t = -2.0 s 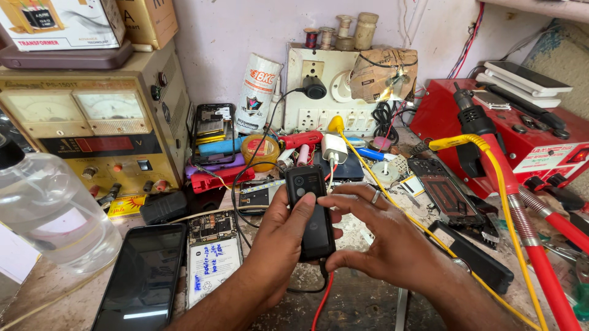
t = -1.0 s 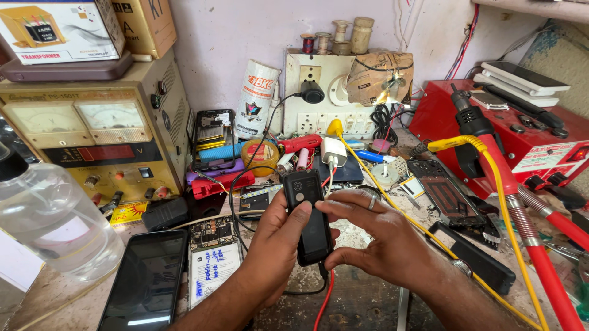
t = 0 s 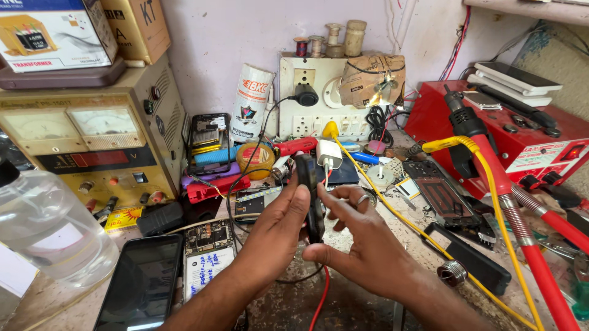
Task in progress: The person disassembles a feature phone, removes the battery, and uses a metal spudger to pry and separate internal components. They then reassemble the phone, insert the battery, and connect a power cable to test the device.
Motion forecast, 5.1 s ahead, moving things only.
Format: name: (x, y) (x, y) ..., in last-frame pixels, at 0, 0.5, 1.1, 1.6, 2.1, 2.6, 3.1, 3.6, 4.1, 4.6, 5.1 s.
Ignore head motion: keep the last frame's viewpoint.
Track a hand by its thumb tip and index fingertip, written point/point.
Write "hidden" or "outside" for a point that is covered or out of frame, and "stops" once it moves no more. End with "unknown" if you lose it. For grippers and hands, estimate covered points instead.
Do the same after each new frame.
black feature phone: (311, 200) (321, 205) (320, 208) (322, 219) (327, 222) stops
left hand: (302, 196)/(311, 177) (331, 258)/(305, 168) (334, 260)/(298, 175) (338, 267)/(302, 178) (340, 269)/(305, 179) (337, 267)/(300, 185) stops
right hand: (311, 252)/(320, 191) (340, 207)/(321, 206) (339, 203)/(321, 214) (342, 202)/(324, 213) (343, 201)/(326, 217) (339, 207)/(323, 219) (340, 207)/(325, 223) stops

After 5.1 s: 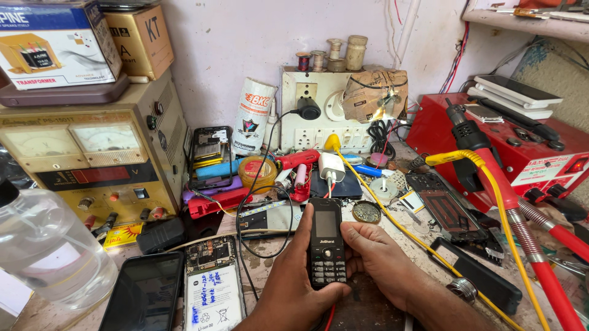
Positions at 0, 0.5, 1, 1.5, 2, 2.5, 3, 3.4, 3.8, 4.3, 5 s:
black feature phone: (328, 244) (327, 244) (327, 244) (318, 240) (315, 240) (314, 236) (317, 236) (314, 235) (314, 237) (311, 235) (318, 236)
left hand: (343, 293)/(304, 204) (341, 291)/(303, 204) (342, 291)/(302, 204) (339, 282)/(296, 198) (339, 276)/(288, 200) (338, 273)/(287, 197) (340, 273)/(289, 199) (339, 272)/(285, 197) (334, 272)/(283, 197) (336, 272)/(284, 196) (341, 273)/(287, 195)
right hand: (343, 228)/(327, 243) (342, 228)/(325, 243) (342, 228)/(325, 241) (349, 216)/(331, 216) (321, 115)/(319, 123) (320, 103)/(311, 111) (332, 98)/(317, 98) (318, 96)/(310, 99) (298, 121)/(309, 94) (302, 123)/(316, 104) (296, 113)/(311, 93)

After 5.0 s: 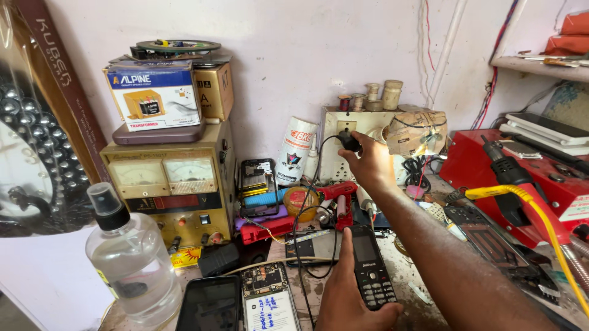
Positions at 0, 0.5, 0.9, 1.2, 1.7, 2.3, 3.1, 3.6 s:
right hand: (340, 152)/(353, 134) (346, 165)/(362, 131) (390, 219)/(389, 200) (394, 248)/(392, 237) (385, 264)/(369, 251) (386, 265)/(370, 252) stops

